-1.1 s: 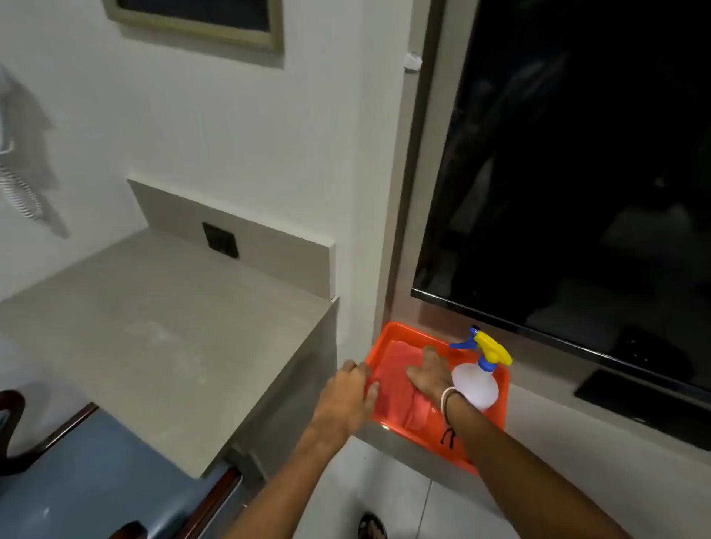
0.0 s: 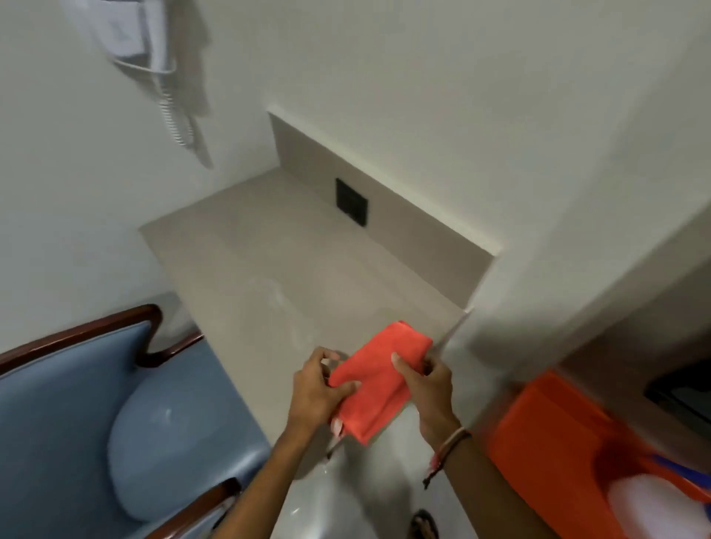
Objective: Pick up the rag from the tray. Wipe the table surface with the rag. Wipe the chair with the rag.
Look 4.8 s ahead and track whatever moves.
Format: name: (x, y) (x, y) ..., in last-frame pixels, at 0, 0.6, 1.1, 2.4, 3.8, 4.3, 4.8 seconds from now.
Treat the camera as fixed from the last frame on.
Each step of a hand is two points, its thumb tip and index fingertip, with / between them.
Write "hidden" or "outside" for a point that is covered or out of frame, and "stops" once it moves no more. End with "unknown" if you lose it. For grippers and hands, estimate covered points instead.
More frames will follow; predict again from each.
red rag: (379, 380) (322, 356) (233, 238) (230, 314) (207, 407) (161, 422) (159, 433)
left hand: (359, 394)/(343, 371) (210, 294)/(198, 282) (192, 274)/(179, 262) (101, 369)/(77, 363) (130, 454)/(114, 441) (167, 406)/(149, 402) (158, 427)/(154, 407)
right hand: (391, 360)/(403, 367) (282, 340)/(328, 322) (205, 241)/(222, 219) (206, 325)/(211, 296) (201, 412)/(190, 397) (187, 376)/(191, 355) (187, 377)/(191, 355)

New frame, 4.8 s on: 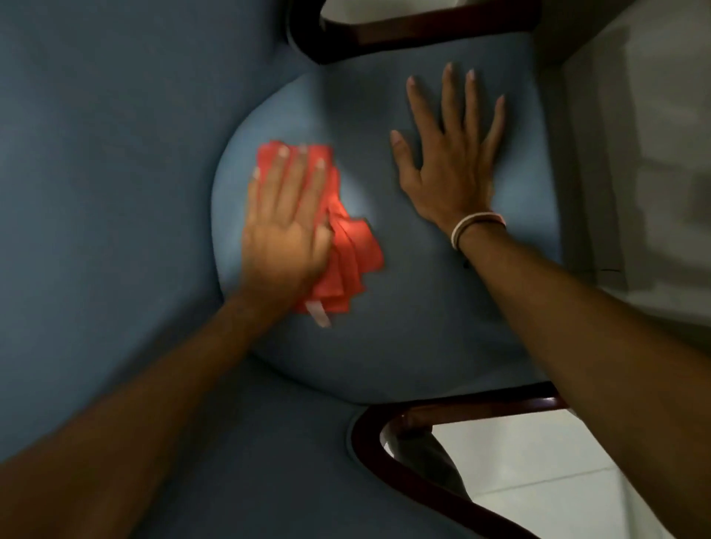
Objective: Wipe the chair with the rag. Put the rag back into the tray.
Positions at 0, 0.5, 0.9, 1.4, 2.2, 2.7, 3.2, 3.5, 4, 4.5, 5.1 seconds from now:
red rag: (317, 230) (311, 272) (309, 277) outside (88, 340) (182, 358) outside hidden hidden hidden hidden
left hand: (318, 219)/(316, 168) (311, 280)/(343, 244) (281, 237)/(253, 189) unknown
right hand: (399, 135)/(420, 81) (402, 135)/(424, 83) (315, 196)/(298, 182) outside (60, 237)/(104, 256) (168, 318)/(199, 287) outside unknown

